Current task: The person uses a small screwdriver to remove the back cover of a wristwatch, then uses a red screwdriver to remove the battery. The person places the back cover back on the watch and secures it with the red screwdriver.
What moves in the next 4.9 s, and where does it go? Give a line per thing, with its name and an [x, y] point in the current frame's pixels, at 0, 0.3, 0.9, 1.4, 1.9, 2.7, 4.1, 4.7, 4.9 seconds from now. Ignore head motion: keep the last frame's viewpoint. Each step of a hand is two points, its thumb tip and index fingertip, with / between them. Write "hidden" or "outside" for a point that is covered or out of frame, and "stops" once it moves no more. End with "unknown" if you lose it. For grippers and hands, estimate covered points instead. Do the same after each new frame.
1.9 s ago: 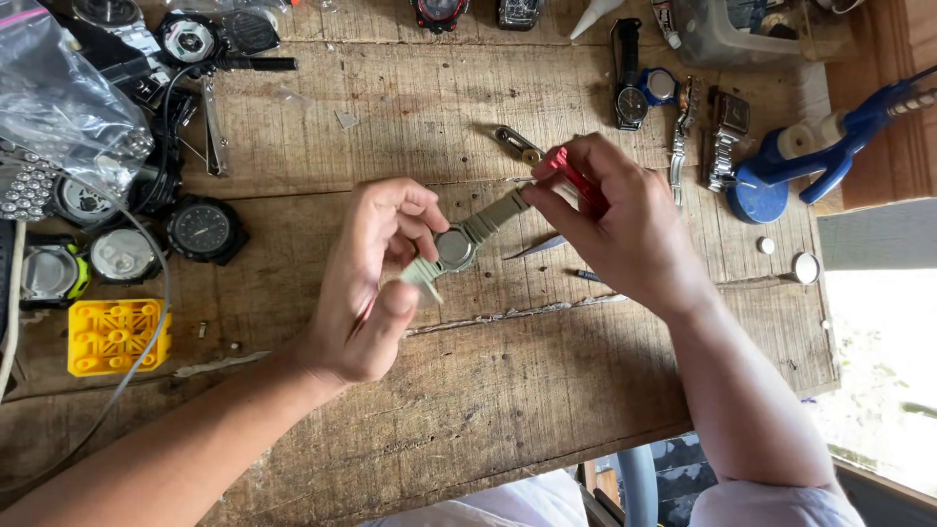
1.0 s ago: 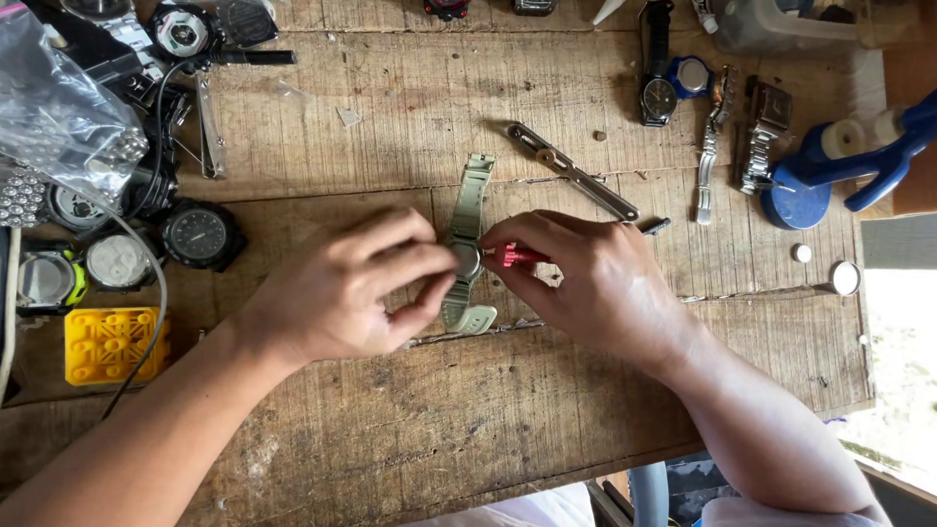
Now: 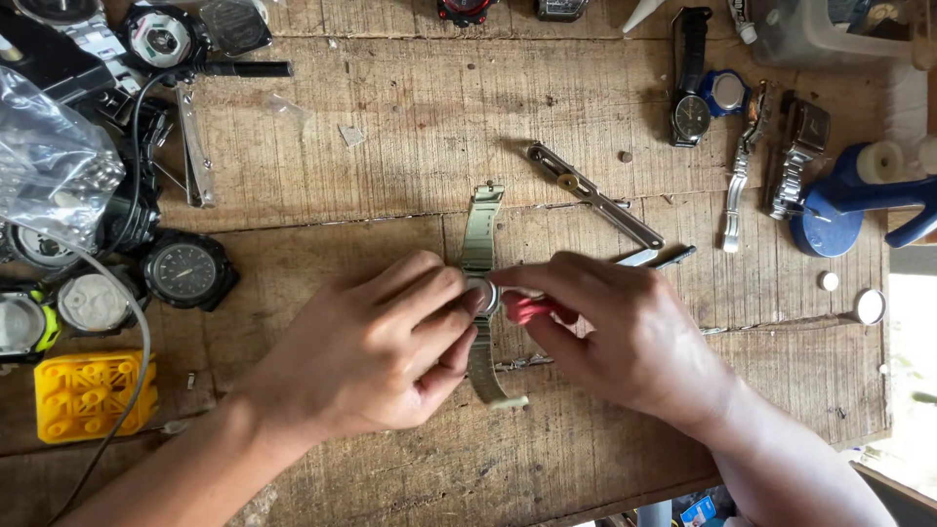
red precision screwdriver: [539, 309] [627, 251] [545, 279] [539, 284] [516, 284] [561, 259] [521, 278] [519, 275] [534, 264]
left hand: [473, 334]/[464, 321] [464, 357]/[476, 320] [462, 377]/[460, 313] [457, 377]/[459, 312] [451, 376]/[443, 338] [454, 364]/[473, 293] [448, 376]/[460, 296] stops
right hand: [526, 308]/[497, 280] [618, 270]/[567, 215] [533, 288]/[515, 260] [523, 291]/[513, 269] [464, 289]/[481, 270] [538, 279]/[554, 268] [503, 279]/[492, 267] [493, 282]/[491, 265] [486, 282]/[488, 265]

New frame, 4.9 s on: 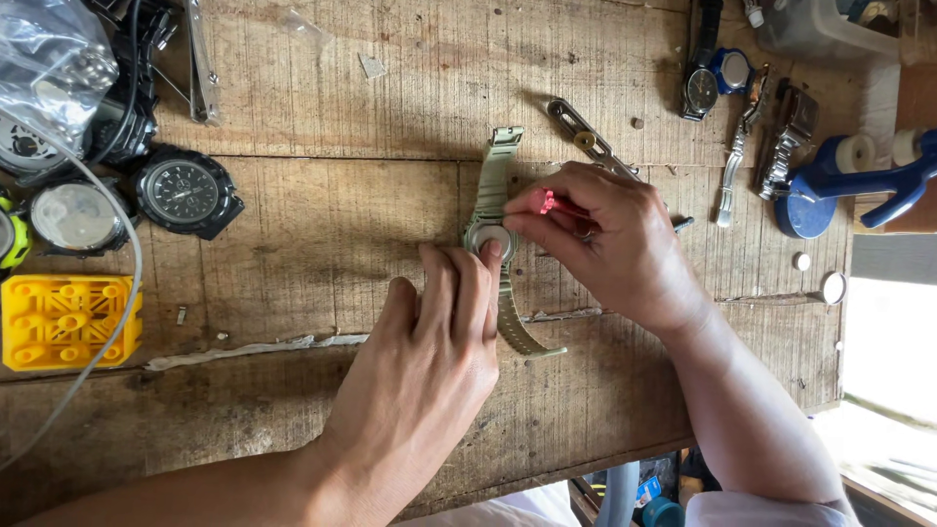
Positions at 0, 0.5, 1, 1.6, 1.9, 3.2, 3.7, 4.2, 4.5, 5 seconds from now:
pale green digital wristwatch: [490, 242] [489, 241] [498, 235] [516, 196] [533, 198] [498, 267] [487, 272] [483, 271] stops
red precision screwdriver: [559, 206] [540, 214] [597, 182] [625, 180] [573, 267] [571, 232] [558, 236] [550, 235] [545, 237] [544, 231]
left hand: [468, 316]/[490, 234] [471, 315]/[486, 232] [471, 284]/[499, 258] [476, 205]/[498, 198] [515, 213]/[508, 199] [482, 328]/[501, 280] [468, 326]/[488, 279] [466, 330]/[481, 278] stops
right hand: [509, 223]/[512, 205] [507, 216]/[499, 204] [566, 181]/[565, 160] [605, 174]/[592, 156] [547, 254]/[538, 242] [525, 244]/[517, 238] [513, 247]/[507, 241] [509, 249]/[503, 241] stops

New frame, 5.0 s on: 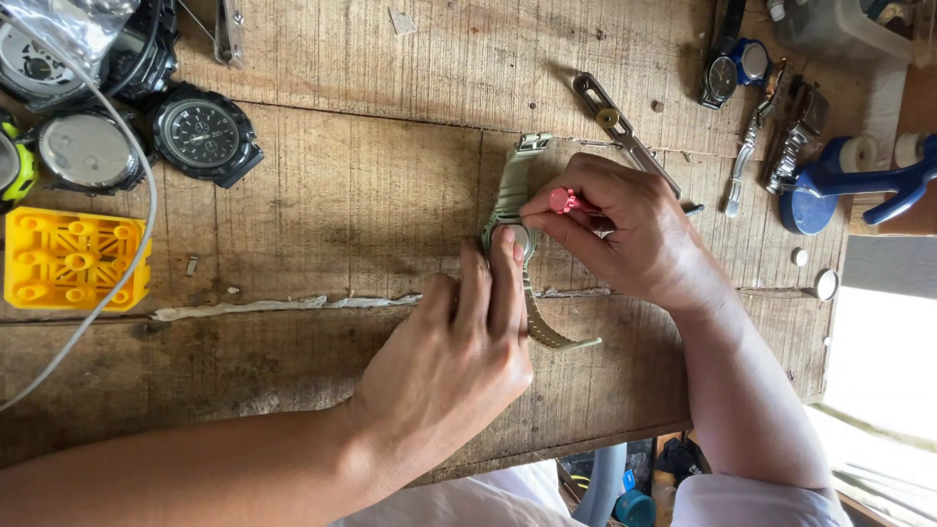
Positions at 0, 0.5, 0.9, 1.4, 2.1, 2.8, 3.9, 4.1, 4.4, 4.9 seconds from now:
pale green digital wristwatch: [508, 239] [508, 239] [509, 238] [508, 239] [506, 238] [507, 237] [511, 240] [511, 237] [511, 236] [514, 220]
red precision screwdriver: [574, 203] [580, 202] [572, 223] [565, 221] [556, 229] [567, 222] [575, 247] [603, 226] [606, 209] [595, 212]
left hand: [491, 301]/[509, 247] [491, 303]/[511, 248] [490, 298]/[510, 244] [492, 304]/[511, 246] [491, 303]/[506, 248] [494, 306]/[510, 245] [490, 302]/[506, 253] [489, 302]/[506, 251] [493, 300]/[495, 269] [538, 312]/[525, 257]
right hand: [531, 217]/[535, 206] [540, 214]/[537, 201] [536, 230]/[521, 210] [542, 218]/[528, 212] [550, 216]/[526, 217] [534, 223]/[523, 213] [558, 231]/[533, 222] [571, 218]/[552, 203] [594, 205]/[569, 192] [573, 206]/[561, 189]

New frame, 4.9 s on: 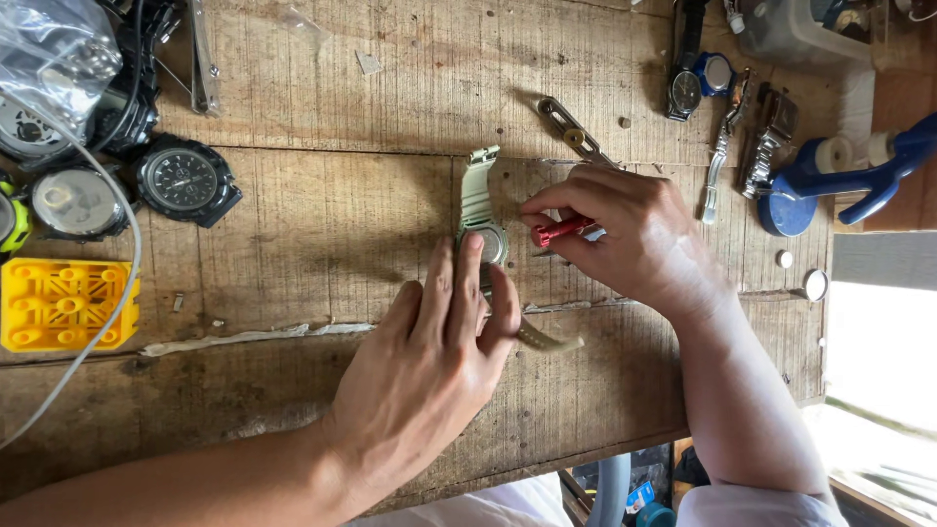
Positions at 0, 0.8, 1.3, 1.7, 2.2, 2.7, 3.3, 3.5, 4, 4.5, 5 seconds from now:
red precision screwdriver: [562, 230] [538, 264] [531, 264] [537, 265] [535, 250] [551, 233] [564, 238] [559, 239] [554, 259] [547, 263] [574, 208]
left hand: [511, 331]/[494, 278] [479, 332]/[497, 302] [472, 330]/[486, 301] [473, 330]/[484, 305] stops
right hand: [542, 225]/[527, 210] [510, 266]/[501, 257] [504, 266]/[494, 259] [503, 268]/[495, 262] [497, 273]/[496, 254] [528, 243]/[513, 240] [563, 246]/[570, 226] [558, 248]/[557, 231] [524, 284]/[542, 245] [495, 293]/[546, 244] [540, 220]/[562, 188]

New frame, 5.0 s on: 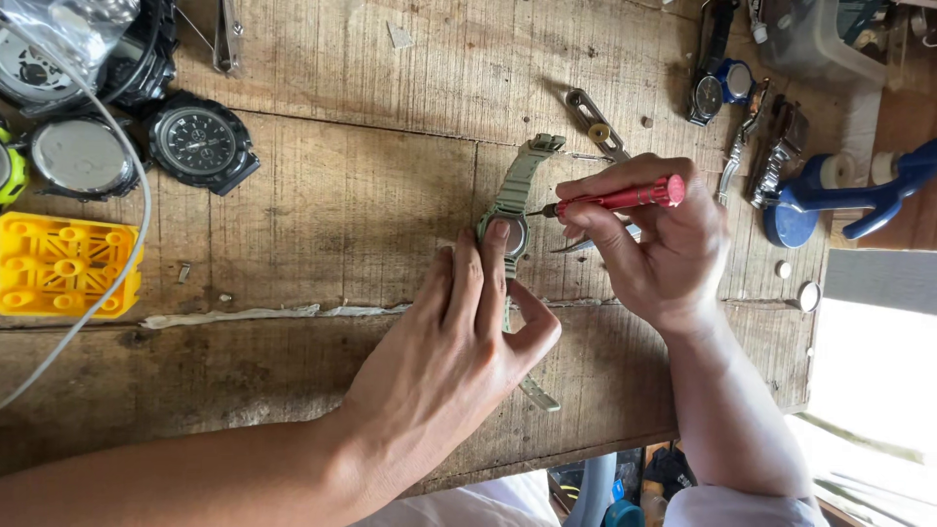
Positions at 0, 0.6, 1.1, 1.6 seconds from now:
red precision screwdriver: [612, 201] [610, 204] [609, 206] [603, 220]
right hand: [575, 211]/[601, 180] [570, 215]/[594, 188] [542, 199]/[608, 187] [526, 206]/[602, 172]

